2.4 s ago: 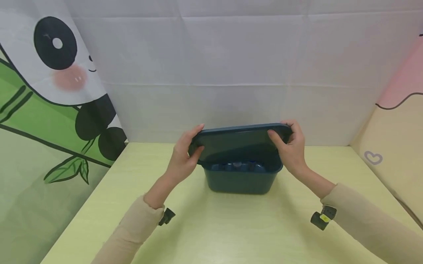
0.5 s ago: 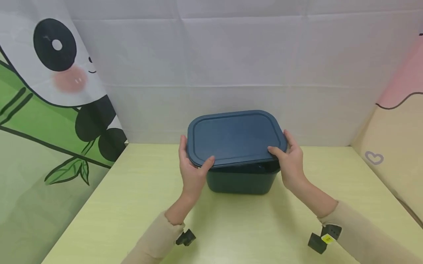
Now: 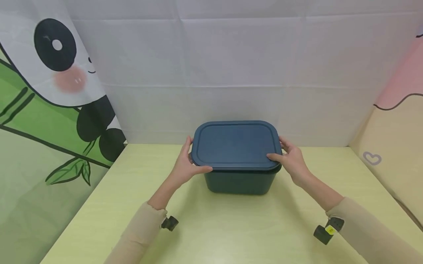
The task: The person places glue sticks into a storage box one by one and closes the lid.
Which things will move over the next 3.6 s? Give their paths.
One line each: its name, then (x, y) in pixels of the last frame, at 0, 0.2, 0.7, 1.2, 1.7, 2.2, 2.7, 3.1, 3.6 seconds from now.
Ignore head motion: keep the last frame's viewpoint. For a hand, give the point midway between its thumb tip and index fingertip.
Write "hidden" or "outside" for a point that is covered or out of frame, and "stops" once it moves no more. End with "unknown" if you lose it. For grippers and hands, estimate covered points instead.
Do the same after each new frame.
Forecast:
dark blue plastic lid: (237, 144) (235, 144) (238, 145) (241, 149) (239, 154) stops
left hand: (195, 150) (194, 151) (199, 154) (202, 155) (200, 158) (201, 160) (200, 162) (200, 161) (202, 151)
right hand: (266, 144) (263, 143) (265, 150) (266, 152) (264, 157) (266, 161) (266, 164) (267, 163) (265, 148)

